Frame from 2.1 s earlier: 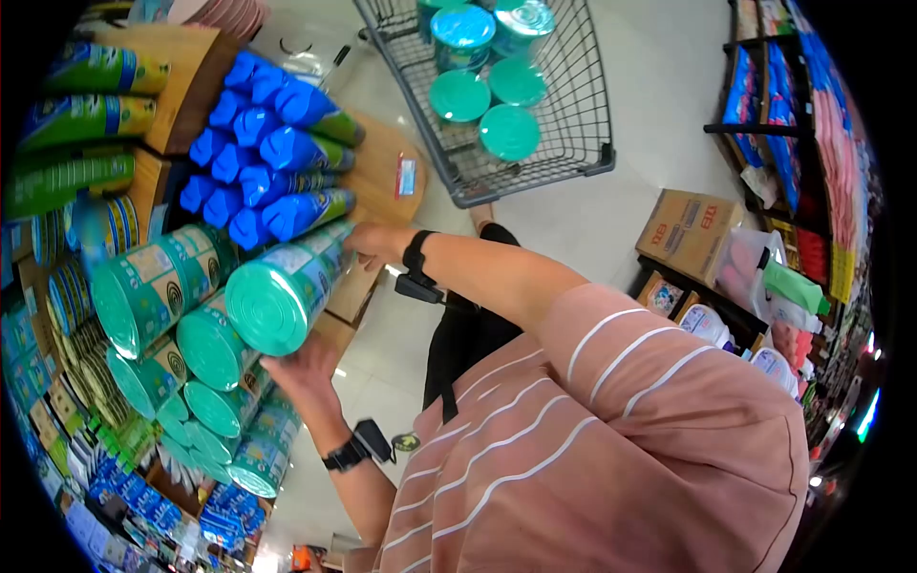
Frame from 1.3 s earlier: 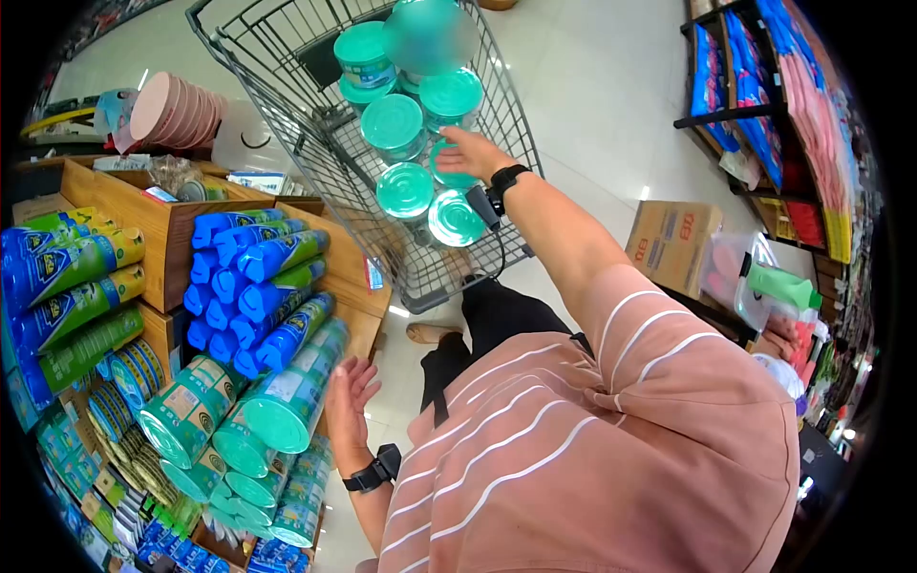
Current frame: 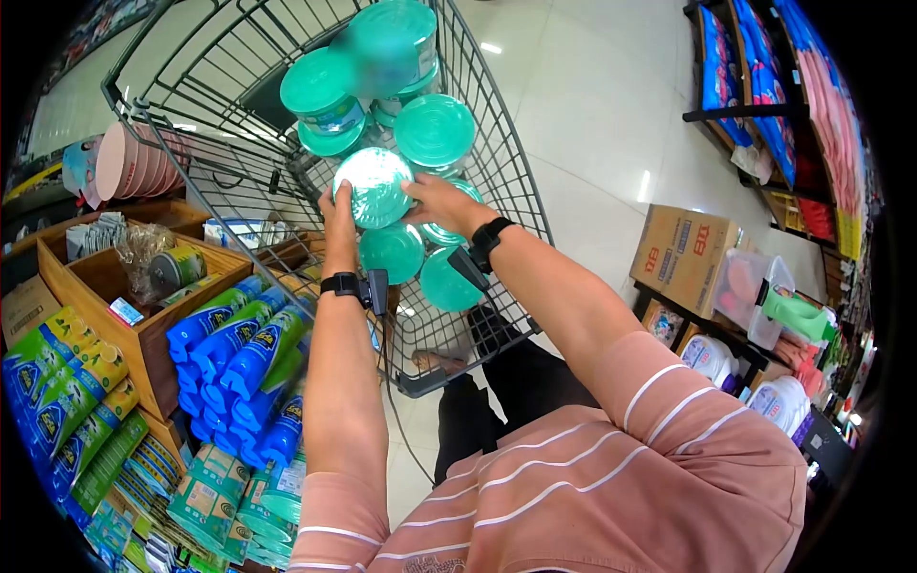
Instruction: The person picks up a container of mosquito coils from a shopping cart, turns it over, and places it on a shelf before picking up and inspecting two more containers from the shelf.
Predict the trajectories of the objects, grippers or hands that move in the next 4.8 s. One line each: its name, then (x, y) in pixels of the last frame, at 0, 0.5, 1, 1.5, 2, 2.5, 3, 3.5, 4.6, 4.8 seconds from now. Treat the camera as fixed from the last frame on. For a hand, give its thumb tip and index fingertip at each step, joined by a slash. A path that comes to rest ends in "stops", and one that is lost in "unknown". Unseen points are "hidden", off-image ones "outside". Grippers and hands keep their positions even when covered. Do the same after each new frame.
green mosquito coil tub with blue label: (374, 188) (338, 227) (309, 454) (294, 540) outside outside outside outside (232, 558) (232, 556)
left hand: (343, 179)/(334, 185) (249, 285)/(292, 255) (252, 565)/(269, 499) outside/(275, 572) outside outside outside outside outside/(228, 561) outside/(228, 560)
right hand: (401, 180)/(400, 182) (384, 218)/(379, 201) (324, 485)/(332, 412) outside/(294, 515) outside outside outside outside outside/(262, 560) outside/(262, 556)

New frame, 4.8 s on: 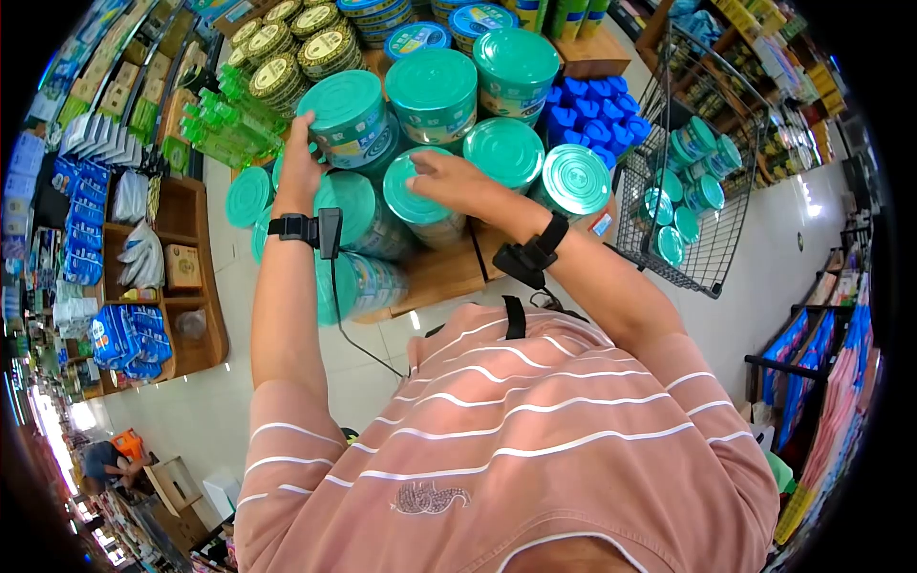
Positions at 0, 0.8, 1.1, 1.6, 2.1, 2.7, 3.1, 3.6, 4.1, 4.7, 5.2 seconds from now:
left hand: (307, 112)/(318, 117) (311, 115)/(325, 118) (308, 114)/(323, 116) (309, 113)/(322, 116) (310, 111)/(321, 117) (312, 106)/(323, 114) (311, 104)/(318, 113) (273, 79)/(267, 75) (674, 125)/(642, 112) (706, 172)/(682, 174) (694, 178)/(675, 183)
right hand: (410, 182)/(413, 157) (427, 187)/(430, 170) (435, 187)/(436, 171) (455, 197)/(452, 183) (476, 198)/(468, 188) (483, 204)/(476, 196) (493, 205)/(485, 198) (559, 175)/(544, 177) (725, 159)/(704, 160) (726, 149)/(712, 159) (711, 141)/(698, 150)

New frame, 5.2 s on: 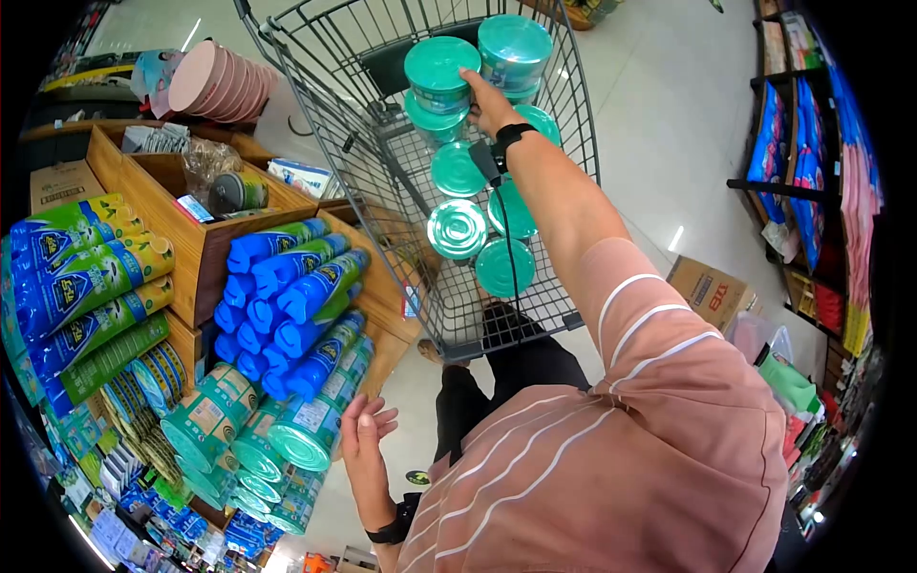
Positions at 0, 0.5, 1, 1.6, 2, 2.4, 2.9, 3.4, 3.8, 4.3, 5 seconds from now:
green mosquito coil tub with blue label: (441, 76) (460, 106) (390, 257) (311, 427) (303, 458) (267, 485) (254, 496) (254, 502) (250, 500) (255, 511) (304, 537)
left hand: (362, 415)/(364, 396) (352, 405)/(356, 383) (301, 454)/(301, 403) (260, 530)/(258, 472) (258, 528)/(269, 480) (234, 557)/(252, 504) (236, 558)/(250, 514) (239, 555)/(255, 515) (232, 541)/(254, 500) (236, 541)/(263, 508) (296, 546)/(295, 520)
right hand: (461, 71)/(465, 84) (513, 105)/(483, 121) (466, 298)/(397, 279) (320, 492)/(315, 440) (319, 523)/(323, 475) (281, 546)/(291, 501) (260, 547)/(284, 502) (256, 538)/(296, 511) (256, 535)/(290, 508) (256, 536)/(283, 507) (303, 546)/(307, 505)

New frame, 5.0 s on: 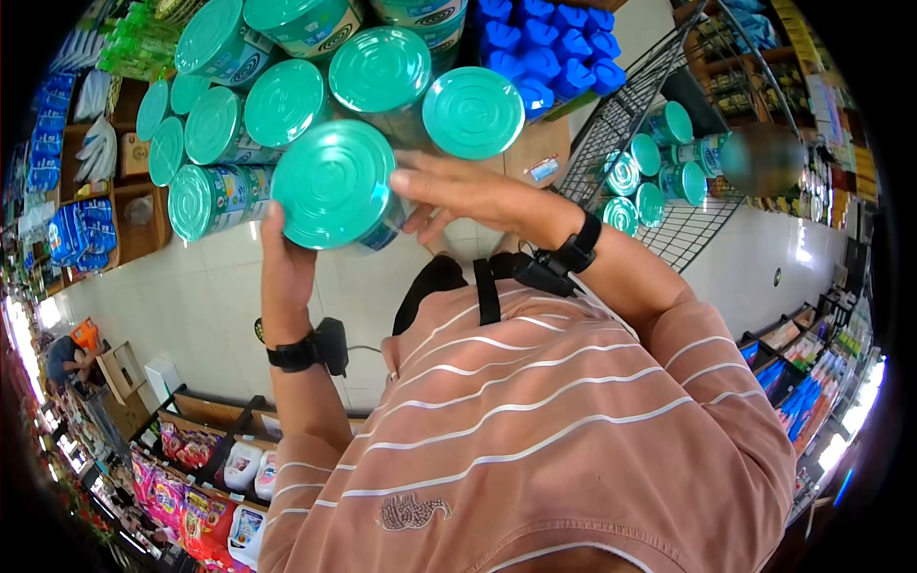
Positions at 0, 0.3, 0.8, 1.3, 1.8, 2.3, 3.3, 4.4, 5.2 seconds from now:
green mosquito coil tub with blue label: (338, 186) (368, 186) (382, 172) (383, 167) (389, 166) stops
green mosquito coil tub with beige label: (618, 216) (618, 216) (618, 216) (618, 216) (618, 216) (618, 216) (618, 216) (627, 222) (701, 213)
left hand: (262, 202)/(295, 174) (331, 190)/(350, 183) (358, 160)/(363, 166) (363, 163)/(365, 159) (362, 167)/(370, 170) (376, 200)/(373, 206) (560, 209)/(546, 209) (636, 212)/(613, 208) (732, 176)/(711, 181)
right hand: (398, 173)/(388, 162) (386, 184)/(396, 178) (396, 174)/(407, 170) (398, 173)/(401, 149) (427, 191)/(424, 194) (524, 240)/(514, 242) (671, 243)/(659, 243) (640, 220)/(629, 227) (716, 211)/(689, 219)

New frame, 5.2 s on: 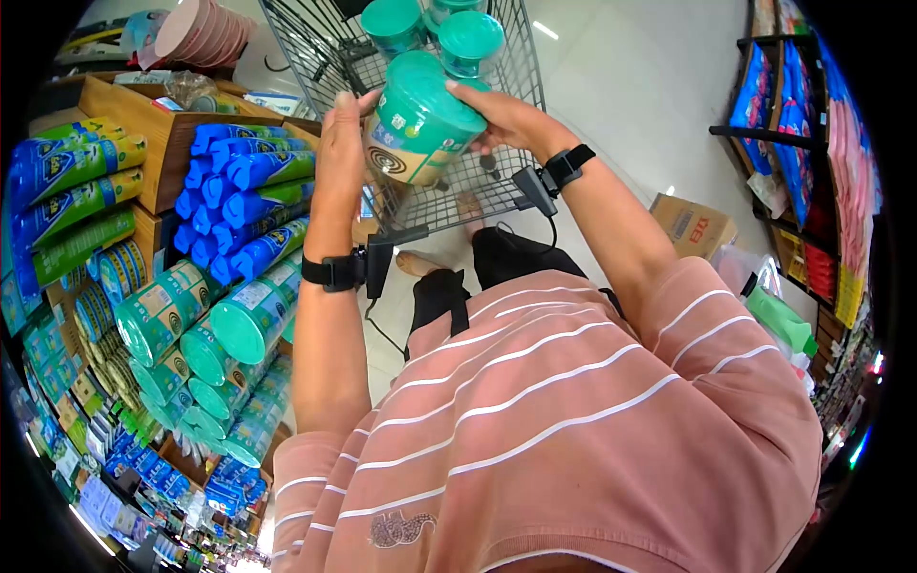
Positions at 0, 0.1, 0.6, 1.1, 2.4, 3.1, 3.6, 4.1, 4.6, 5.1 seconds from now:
green mosquito coil tub with beige label: (423, 129) (419, 129) (386, 148) (364, 179) (231, 342) (190, 365) (207, 410) (213, 435) (217, 431) (206, 436)
left hand: (343, 94)/(377, 96) (323, 96)/(366, 94) (285, 178)/(272, 150) (298, 257)/(246, 217) (188, 388)/(207, 317) (173, 449)/(191, 396) (199, 460)/(207, 415) (212, 475)/(212, 435) (213, 471)/(215, 430) (206, 472)/(205, 436)
right hand: (449, 84)/(452, 121) (447, 77)/(447, 117) (412, 80)/(396, 122) (381, 112)/(356, 137) (206, 319)/(231, 276) (139, 343)/(177, 324) (159, 360)/(194, 342) (162, 397)/(192, 379) (170, 396)/(197, 372) (165, 410)/(186, 384)

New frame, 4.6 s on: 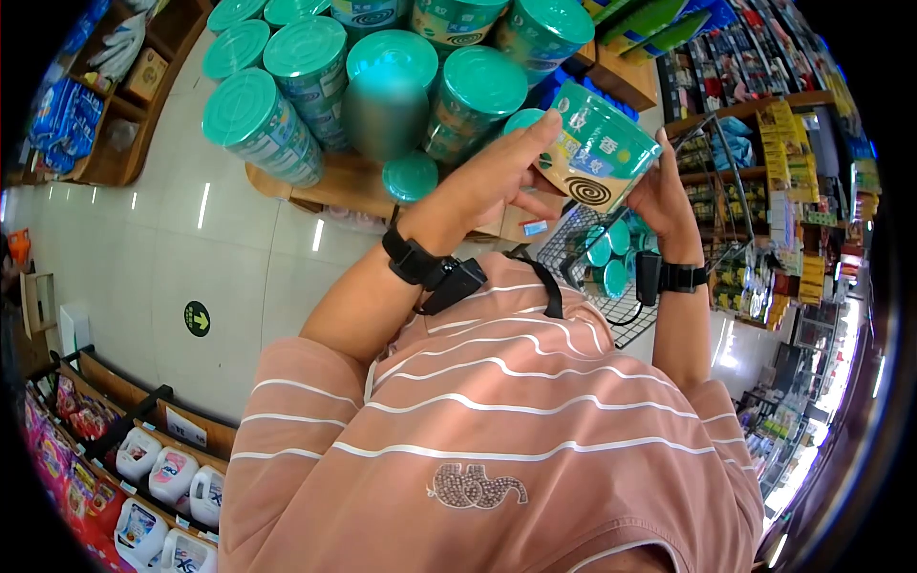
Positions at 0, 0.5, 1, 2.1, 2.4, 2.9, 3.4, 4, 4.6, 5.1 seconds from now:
green mosquito coil tub with beige label: (595, 149) (553, 106) (506, 89) (441, 51) (431, 50) (410, 42) (375, 23) (392, 30) (401, 29) (401, 37)
left hand: (555, 109)/(575, 135) (494, 65)/(525, 91) (436, 60)/(480, 79) (337, 25)/(388, 54) (332, 27)/(384, 55) (319, 22)/(367, 45) outside/(341, 11) (335, 15)/(349, 33) (357, 16)/(351, 43) (366, 27)/(353, 59)
right hand: (661, 129)/(610, 133) (627, 88)/(572, 92) (584, 58)/(532, 74) (522, 9)/(471, 32) (510, 10)/(465, 31) (482, 1)/(447, 21) outside outside/(428, 16) outside/(429, 14) outside/(423, 19)

